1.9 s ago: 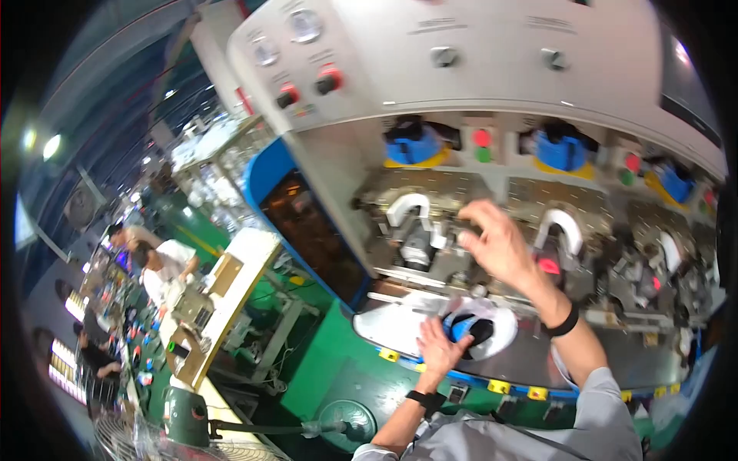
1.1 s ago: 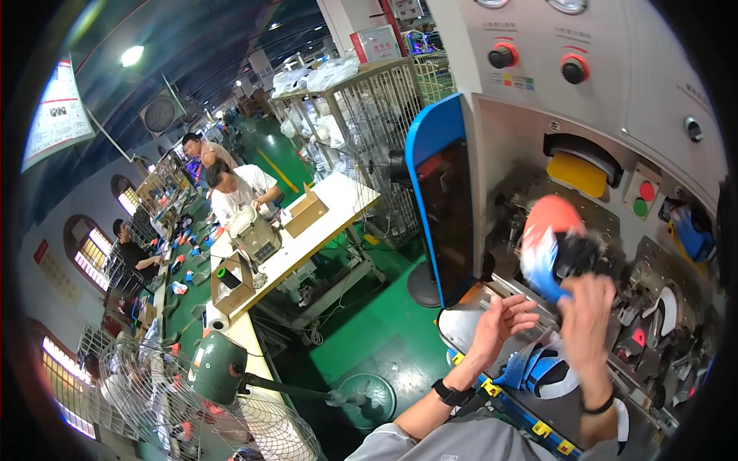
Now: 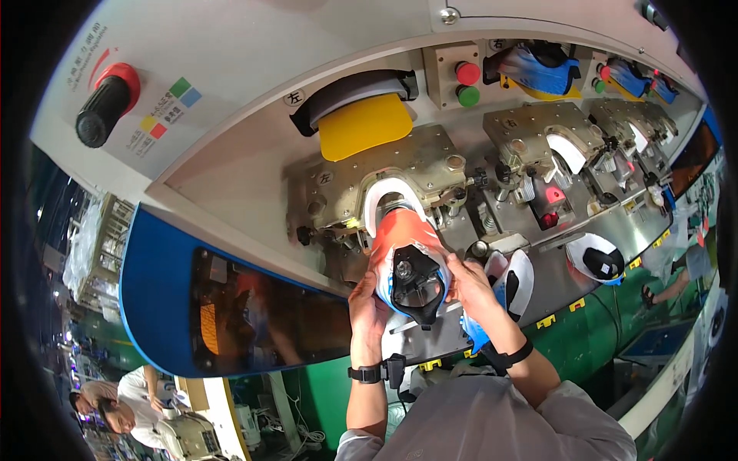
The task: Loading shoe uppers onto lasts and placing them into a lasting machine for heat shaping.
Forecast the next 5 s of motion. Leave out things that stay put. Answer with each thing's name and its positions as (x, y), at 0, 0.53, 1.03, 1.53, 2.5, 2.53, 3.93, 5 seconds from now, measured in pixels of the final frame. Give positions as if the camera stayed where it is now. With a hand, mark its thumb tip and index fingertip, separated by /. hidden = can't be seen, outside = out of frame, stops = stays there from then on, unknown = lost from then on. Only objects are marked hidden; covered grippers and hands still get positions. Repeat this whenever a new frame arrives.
orange and blue shoe upper: (539, 68) (539, 68) (539, 68) (539, 68) (539, 68) (539, 68) (570, 220) (552, 213)
left hand: (370, 272)/(377, 258) (373, 268)/(376, 257) (369, 266)/(376, 258) (371, 264)/(378, 256) (369, 278)/(381, 274) (364, 286)/(374, 282) (528, 236)/(530, 228) (514, 225)/(521, 224)
right hand: (452, 253)/(437, 267) (446, 251)/(439, 268) (445, 250)/(436, 264) (444, 250)/(436, 263) (473, 231)/(473, 230) (491, 210)/(492, 206) (591, 226)/(580, 232) (573, 210)/(567, 221)

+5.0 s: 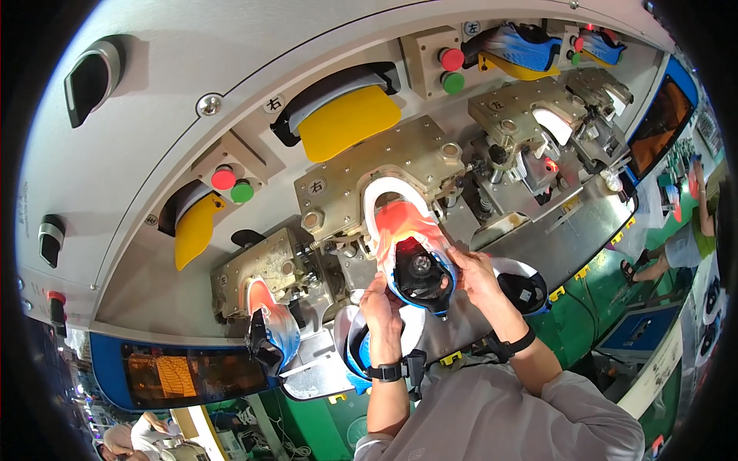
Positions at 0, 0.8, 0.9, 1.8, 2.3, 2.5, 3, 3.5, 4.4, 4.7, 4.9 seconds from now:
orange and blue shoe upper: (519, 47) (519, 47) (519, 47) (519, 47) (578, 174) (569, 217) (543, 192) (539, 189) (537, 189) stops
left hand: (378, 274)/(387, 271) (377, 273)/(387, 269) (377, 273)/(386, 269) (350, 322)/(357, 320) (523, 253)/(528, 234) (529, 243)/(533, 231) (513, 205)/(517, 199) (507, 203)/(512, 199) (502, 201)/(508, 199) stops
right hand: (451, 246)/(447, 259) (450, 248)/(443, 256) (449, 248)/(442, 257) (550, 91)/(555, 71) (605, 226)/(606, 211) (614, 266)/(614, 253) (573, 185)/(565, 196) (567, 179)/(559, 192) (560, 181)/(554, 191) (555, 185)/(550, 195) (553, 186)/(547, 195)

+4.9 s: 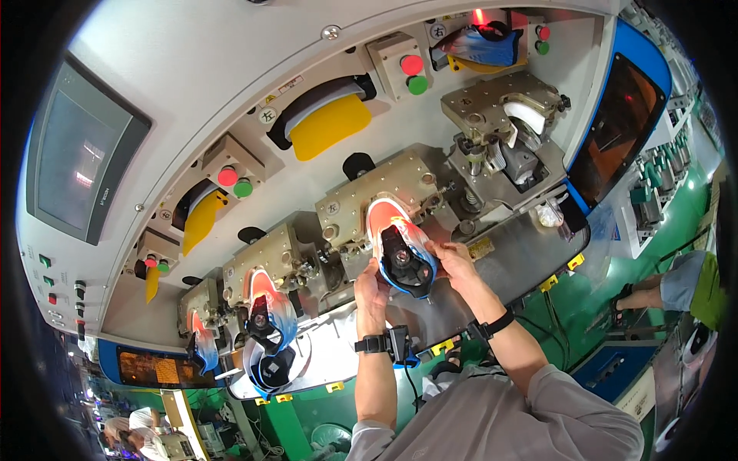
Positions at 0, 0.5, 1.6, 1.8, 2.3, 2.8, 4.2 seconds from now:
orange and blue shoe upper: (481, 45) (481, 45) (539, 193) (534, 179) (532, 172) (534, 172) (533, 181)
left hand: (372, 259)/(380, 254) (346, 301)/(359, 306) (502, 208)/(508, 199) (500, 190)/(505, 184) (497, 186)/(504, 183) (495, 185)/(501, 183) (481, 283)/(465, 287)
right hand: (430, 239)/(428, 248) (530, 94)/(533, 77) (575, 188)/(564, 201) (556, 174)/(549, 187) (551, 170)/(546, 181) (547, 173)/(543, 184) (548, 234)/(544, 235)

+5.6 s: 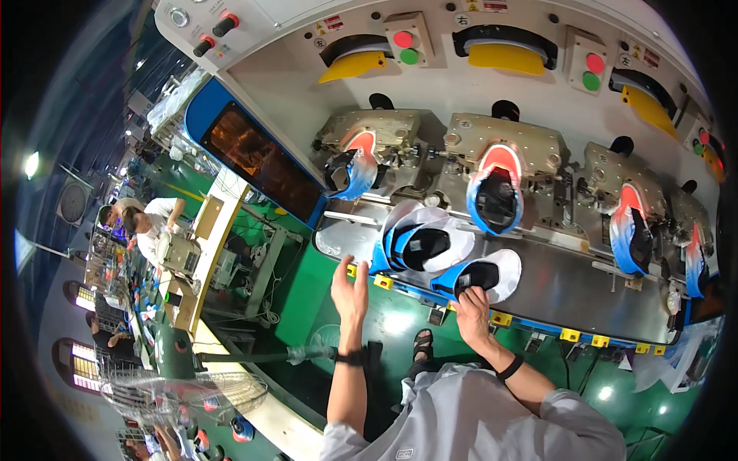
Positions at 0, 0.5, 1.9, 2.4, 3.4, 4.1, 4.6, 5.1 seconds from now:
orange and blue shoe upper: hidden (415, 252) (346, 281) (320, 232) (342, 55) stops
orange and blue shoe upper: hidden hidden hidden hidden (267, 221) (294, 218) (478, 175) (498, 45)
orange and blue shoe upper: (422, 244) (437, 250) hidden hidden hidden hidden (366, 225) (347, 245)
orange and blue shoe upper: (481, 278) (477, 256) hidden hidden hidden hidden hidden hidden
left hand: (363, 265)/(353, 259) (401, 244)/(407, 247) (330, 330)/(345, 299) (308, 290)/(329, 256) (252, 254)/(272, 229) (271, 261)/(297, 228) (355, 268)/(385, 226) (327, 287)/(350, 249)
right hand: (453, 303)/(458, 301) (422, 283)/(424, 260) (394, 310)/(398, 278) (334, 309)/(342, 296) (361, 62)/(377, 51) (355, 194)/(353, 156) (542, 276)/(574, 257) (507, 44)/(511, 33)

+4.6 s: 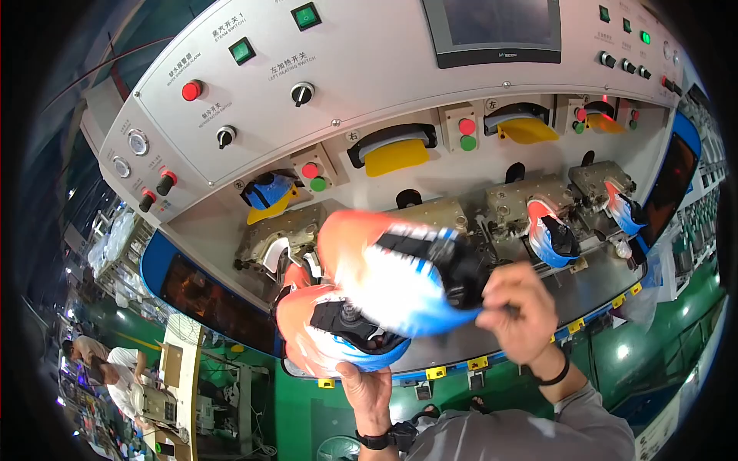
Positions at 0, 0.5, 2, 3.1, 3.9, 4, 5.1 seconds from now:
orange and blue shoe upper: (404, 271) (391, 146) stops
orange and blue shoe upper: (334, 334) (326, 356) (578, 167) (528, 121) stops
orange and blue shoe upper: hidden hidden (519, 293) (533, 293) (640, 132) (636, 130) (605, 118)
left hand: (340, 369)/(350, 330) (322, 392)/(328, 357) (559, 307)/(529, 281) (573, 310)/(553, 291) (606, 239)/(605, 251) (600, 243)/(599, 255) (541, 262)/(537, 265)
right hand: (474, 316)/(491, 293) (398, 143)/(399, 132) (617, 196)/(625, 185) (573, 128)/(571, 137) (654, 150)/(658, 148) (648, 143)/(651, 141) (627, 125)/(626, 135)

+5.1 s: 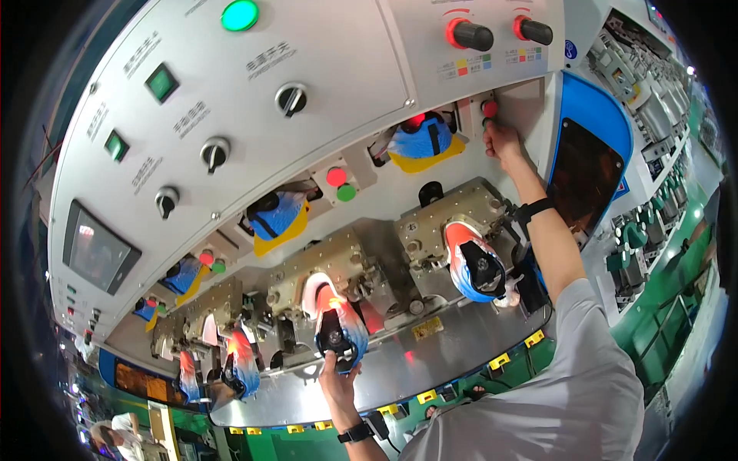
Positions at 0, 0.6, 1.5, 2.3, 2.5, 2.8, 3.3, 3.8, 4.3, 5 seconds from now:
orange and blue shoe upper: (188, 378) (188, 378) (188, 378) (188, 378) (188, 378) (188, 378) (188, 378) (180, 412) (268, 440) (383, 415)
orange and blue shoe upper: (240, 365) (240, 365) (240, 365) (210, 436) (195, 451) (200, 457) (197, 460) (179, 444) hidden hidden
orange and blue shoe upper: (339, 328) (336, 390) (317, 458) (216, 460) (205, 453) outside outside (181, 451) hidden hidden
orange and blue shoe upper: (474, 263) (474, 263) (474, 263) (474, 263) (474, 263) (474, 263) (474, 263) (474, 263) (474, 263) (499, 279)
left hand: (329, 353)/(340, 348) (352, 415)/(334, 394) outside outside/(233, 456) outside/(230, 453) outside/(222, 446) outside/(213, 455) (198, 452)/(200, 442) (283, 454)/(283, 431) (396, 426)/(407, 397)
right hand: (491, 122)/(490, 138) (346, 386)/(335, 344) (306, 401)/(310, 398) (237, 445)/(229, 434) outside/(223, 453) outside/(224, 450) (196, 416)/(183, 403) (202, 433)/(204, 421) outside/(291, 449) (499, 317)/(500, 310)

